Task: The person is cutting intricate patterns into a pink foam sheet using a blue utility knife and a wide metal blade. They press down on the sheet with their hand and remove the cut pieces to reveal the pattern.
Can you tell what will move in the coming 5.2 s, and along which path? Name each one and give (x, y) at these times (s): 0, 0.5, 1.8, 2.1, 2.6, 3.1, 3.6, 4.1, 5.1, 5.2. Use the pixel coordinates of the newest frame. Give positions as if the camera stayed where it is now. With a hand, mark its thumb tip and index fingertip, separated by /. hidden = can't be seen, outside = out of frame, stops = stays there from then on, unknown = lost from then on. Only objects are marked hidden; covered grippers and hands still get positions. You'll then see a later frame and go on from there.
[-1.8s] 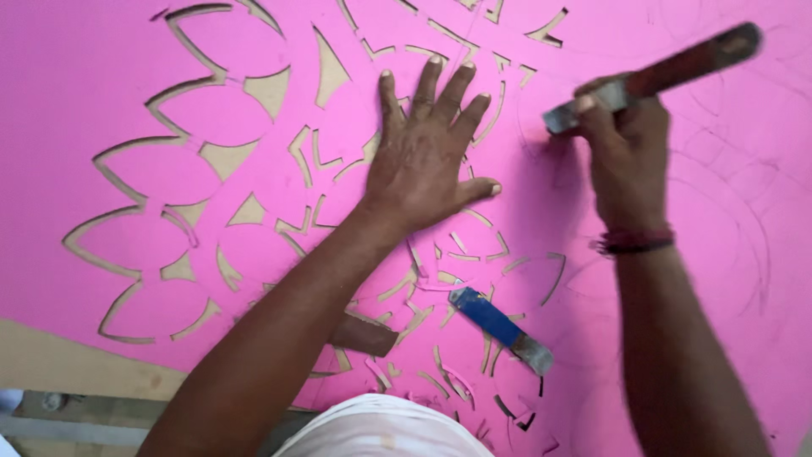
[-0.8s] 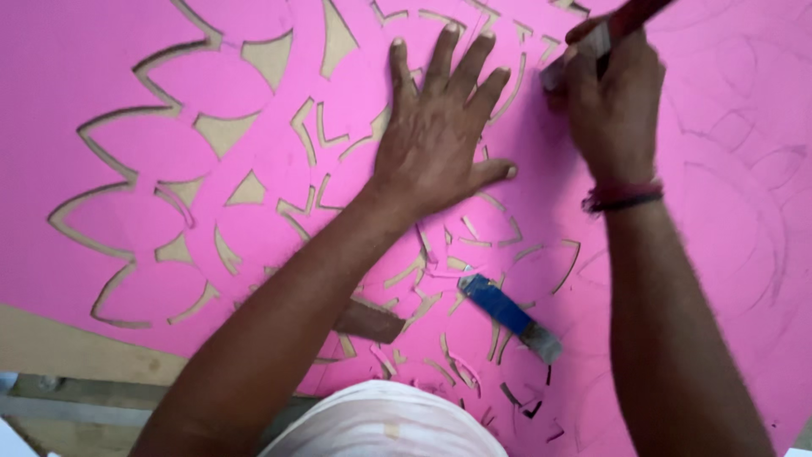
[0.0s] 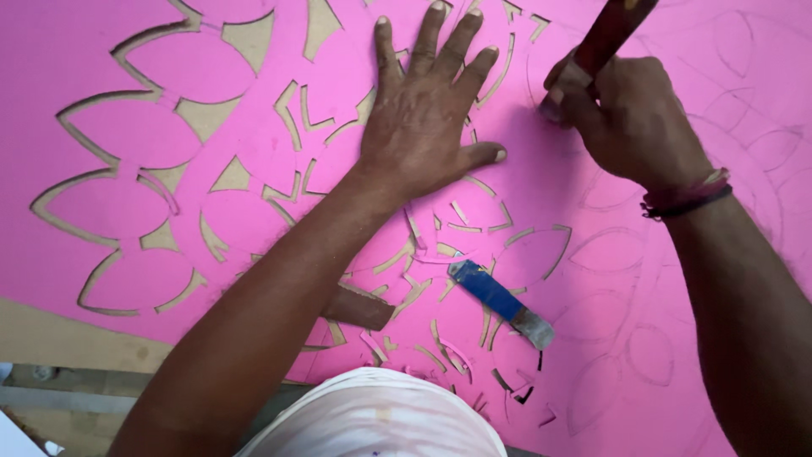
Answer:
red-handled wide metal blade: (604, 39) (667, 36) (589, 11) (589, 22) (597, 42) (600, 69) (595, 95) (681, 139) (693, 54) (692, 55)
left hand: (505, 160)/(489, 48) (501, 160)/(487, 51) (505, 161)/(490, 52) (504, 161)/(488, 54) (503, 160)/(486, 54) (501, 162)/(488, 59) (501, 163)/(489, 55) (509, 159)/(494, 54) (514, 165)/(510, 63) (514, 165)/(509, 63)
right hand: (568, 84)/(561, 94) (592, 53)/(584, 53) (564, 40)/(555, 50) (561, 61)/(551, 54) (558, 79)/(555, 98) (556, 108)/(556, 108) (563, 129)/(556, 118) (621, 129)/(626, 110) (629, 58)/(626, 59) (630, 55)/(630, 54)

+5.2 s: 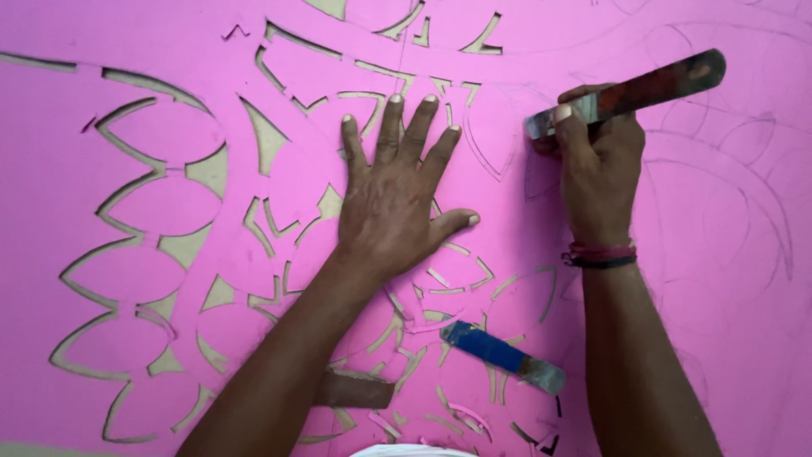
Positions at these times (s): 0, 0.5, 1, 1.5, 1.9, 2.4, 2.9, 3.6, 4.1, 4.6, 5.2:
red-handled wide metal blade: (625, 95) (620, 84) (614, 70) (600, 86) (599, 77) (571, 93) (583, 206) (592, 214) (587, 190) (552, 190) (589, 205)
left hand: (477, 223)/(452, 128) (477, 223)/(452, 128) (475, 224)/(452, 128) (476, 226)/(464, 135) (475, 225)/(463, 135) (459, 218)/(453, 130) (459, 197)/(443, 111) (404, 232)/(361, 153) (306, 182)/(305, 121) unknown
right hand: (565, 104)/(565, 101) (560, 94)/(560, 92) (558, 98)/(557, 86) (545, 102)/(545, 94) (547, 100)/(547, 96) (535, 108)/(532, 99) (543, 201)/(534, 192) (551, 208)/(547, 199) (547, 182)/(545, 182) (509, 192)/(514, 182) (551, 197)/(548, 189)

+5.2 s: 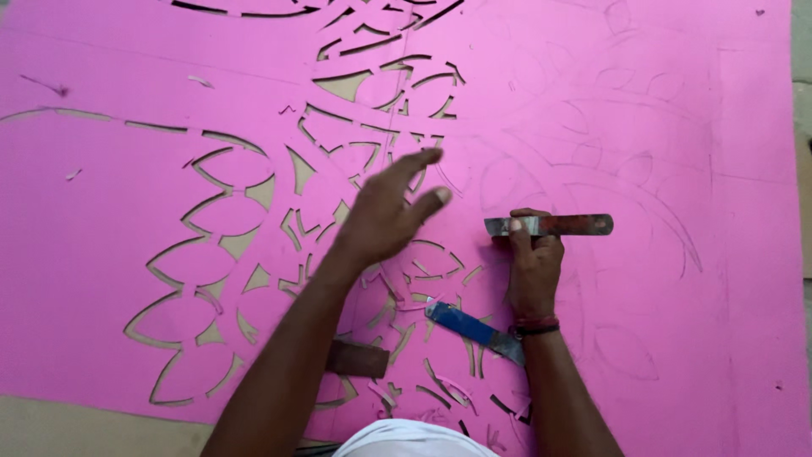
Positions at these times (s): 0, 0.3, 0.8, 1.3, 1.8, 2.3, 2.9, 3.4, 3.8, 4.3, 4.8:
red-handled wide metal blade: (549, 226) (622, 231) (617, 241) (563, 226) (547, 150) (536, 147) (520, 136) (524, 137) (527, 137) (531, 138) (518, 131)
left hand: (445, 196)/(434, 154) (481, 253)/(481, 187) (403, 190)/(399, 149) (456, 227)/(450, 176) (455, 250)/(451, 195) (452, 253)/(452, 197) (455, 259)/(451, 192) (458, 257)/(449, 189) stops
right hand: (518, 222)/(515, 218) (592, 220)/(587, 213) (584, 228)/(581, 222) (530, 218)/(526, 213) (509, 156)/(508, 158) (501, 154)/(500, 154) (492, 153)/(491, 148) (493, 154)/(491, 150) (495, 153)/(494, 148) (497, 154)/(496, 148) (493, 149)/(492, 152)

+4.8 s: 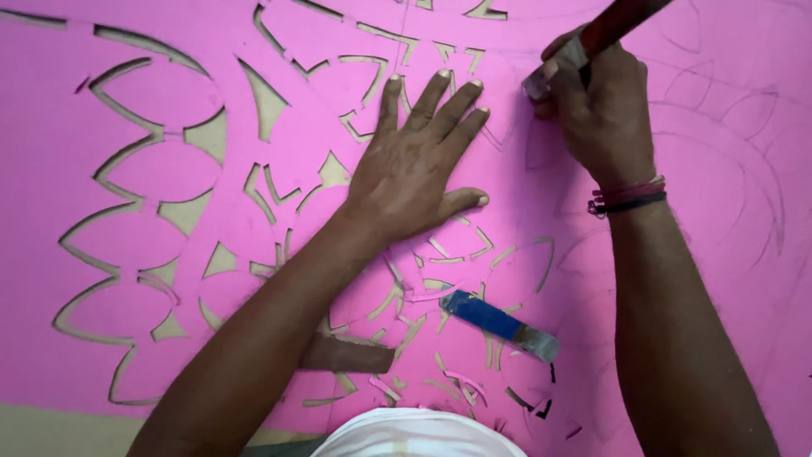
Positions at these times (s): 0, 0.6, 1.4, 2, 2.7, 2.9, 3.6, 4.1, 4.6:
red-handled wide metal blade: (601, 33) (613, 50) (610, 86) (599, 116) (589, 137) (588, 135) (621, 45) (590, 34) (616, 66)
right hand: (556, 58)/(552, 62) (559, 73)/(554, 70) (553, 98)/(549, 100) (543, 124)/(538, 124) (536, 143)/(529, 141) (535, 145)/(527, 143) (562, 63)/(561, 58) (551, 63)/(547, 66) (552, 90)/(552, 91)

